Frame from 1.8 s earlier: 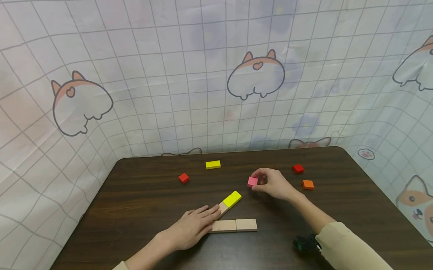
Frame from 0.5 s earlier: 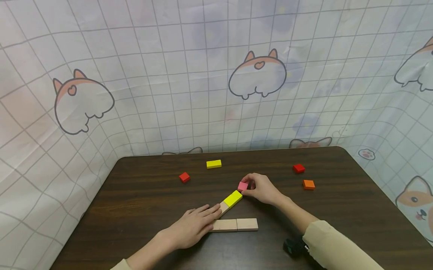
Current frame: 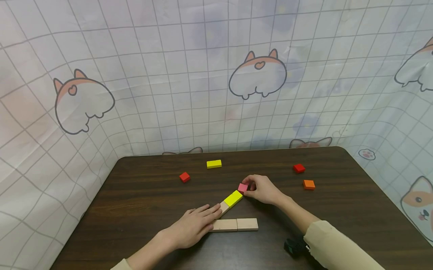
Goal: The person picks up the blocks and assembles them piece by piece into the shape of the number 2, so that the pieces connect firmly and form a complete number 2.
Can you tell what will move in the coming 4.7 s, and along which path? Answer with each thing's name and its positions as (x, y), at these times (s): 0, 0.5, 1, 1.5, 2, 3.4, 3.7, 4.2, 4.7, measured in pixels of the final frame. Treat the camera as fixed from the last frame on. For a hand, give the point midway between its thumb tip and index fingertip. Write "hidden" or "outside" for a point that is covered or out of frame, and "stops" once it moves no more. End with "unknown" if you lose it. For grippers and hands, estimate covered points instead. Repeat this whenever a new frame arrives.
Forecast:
orange square block: (309, 184) (309, 184) (309, 184) (309, 184) (309, 184) (309, 184) (308, 184) (306, 184) (295, 183)
right hand: (242, 187) (241, 187) (249, 185) (271, 183) (292, 180) (305, 183) (305, 183) (302, 183) (292, 181)

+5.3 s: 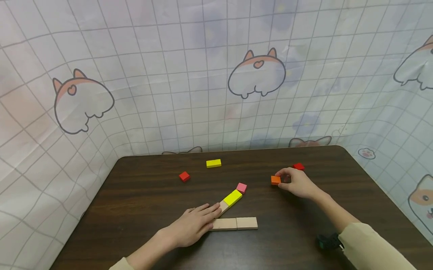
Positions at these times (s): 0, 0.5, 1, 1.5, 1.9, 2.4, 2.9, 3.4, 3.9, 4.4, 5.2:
orange square block: (275, 180) (261, 179) (251, 177) (245, 178) (243, 177) (243, 175) (243, 176) (243, 178) (247, 182) stops
right hand: (275, 179) (261, 177) (251, 176) (246, 176) (243, 176) (243, 174) (243, 174) (243, 176) (253, 178) (271, 173) (298, 165)

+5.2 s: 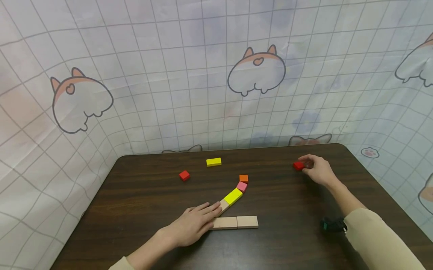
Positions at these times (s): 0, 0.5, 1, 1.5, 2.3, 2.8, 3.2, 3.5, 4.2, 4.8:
red square block: (298, 165) (298, 166) (298, 166) (295, 166) (277, 164) (267, 165) (259, 167) (253, 167) (248, 168) (243, 167)
right hand: (296, 164) (296, 164) (295, 164) (291, 165) (275, 164) (265, 164) (257, 165) (252, 166) (246, 167) (242, 166)

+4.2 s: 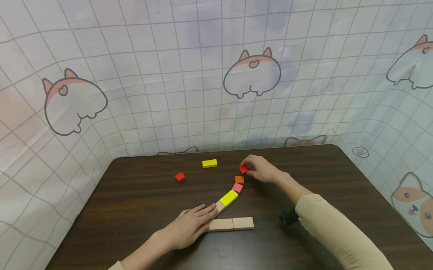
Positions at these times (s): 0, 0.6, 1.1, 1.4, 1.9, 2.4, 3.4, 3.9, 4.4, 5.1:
red square block: (244, 170) (239, 168) (237, 170) stops
right hand: (242, 168) (238, 167) (236, 168) (235, 168) (235, 169) (235, 169) (236, 168) (237, 171) (235, 176) (234, 178)

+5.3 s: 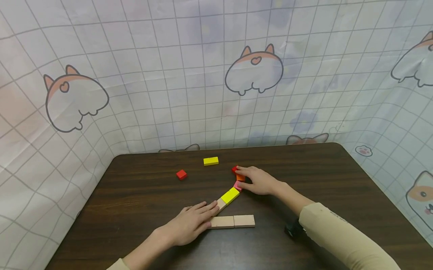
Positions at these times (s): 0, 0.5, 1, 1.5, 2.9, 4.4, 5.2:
yellow rectangular block: (211, 160) (211, 160) (211, 160) (211, 160) (211, 161) (213, 162) (220, 164)
left hand: (216, 212) (216, 213) (212, 202) (209, 188) (210, 162) (211, 161) (218, 163)

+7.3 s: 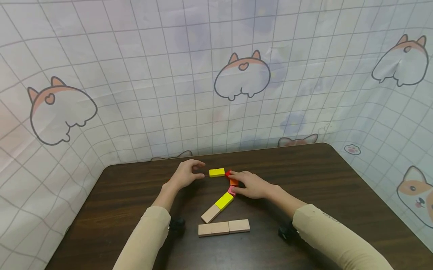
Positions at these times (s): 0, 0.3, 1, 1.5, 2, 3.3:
red square block: hidden hidden (175, 182) (174, 181) (174, 181) (186, 172)
left hand: (204, 169) (194, 169) (176, 175) (176, 179) (176, 180) (189, 172)

